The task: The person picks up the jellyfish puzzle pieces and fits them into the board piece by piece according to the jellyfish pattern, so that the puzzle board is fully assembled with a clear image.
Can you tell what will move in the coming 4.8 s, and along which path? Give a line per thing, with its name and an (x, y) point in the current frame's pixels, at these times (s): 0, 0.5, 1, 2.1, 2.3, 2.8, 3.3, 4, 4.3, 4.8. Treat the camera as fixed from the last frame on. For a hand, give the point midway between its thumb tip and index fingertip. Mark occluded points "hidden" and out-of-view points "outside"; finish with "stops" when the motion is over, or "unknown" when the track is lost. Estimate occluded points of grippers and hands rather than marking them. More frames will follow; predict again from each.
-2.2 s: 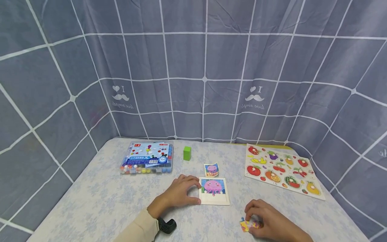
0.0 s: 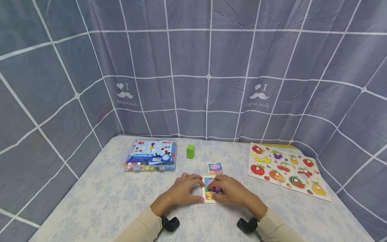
pink and yellow jigsaw piece: hidden hidden hidden (262, 226) (262, 227) (262, 225) (250, 213) (216, 195) stops
right hand: (209, 194) (207, 195) (208, 194) (263, 231) (262, 230) (263, 228) (249, 214) (219, 198) stops

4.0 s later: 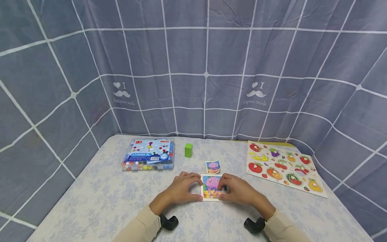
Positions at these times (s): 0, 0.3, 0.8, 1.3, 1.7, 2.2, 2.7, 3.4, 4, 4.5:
right hand: (217, 196) (216, 196) (214, 195) (214, 195) (213, 195) (213, 195) (214, 195) (246, 202) (270, 225) (269, 223)

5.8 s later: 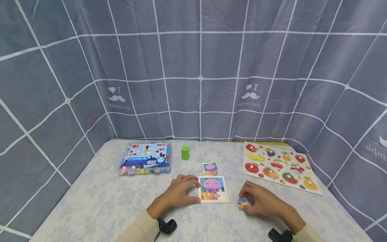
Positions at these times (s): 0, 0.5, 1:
blue and yellow jigsaw corner piece: (242, 202) (222, 194) (221, 195)
right hand: (239, 205) (219, 196) (218, 196)

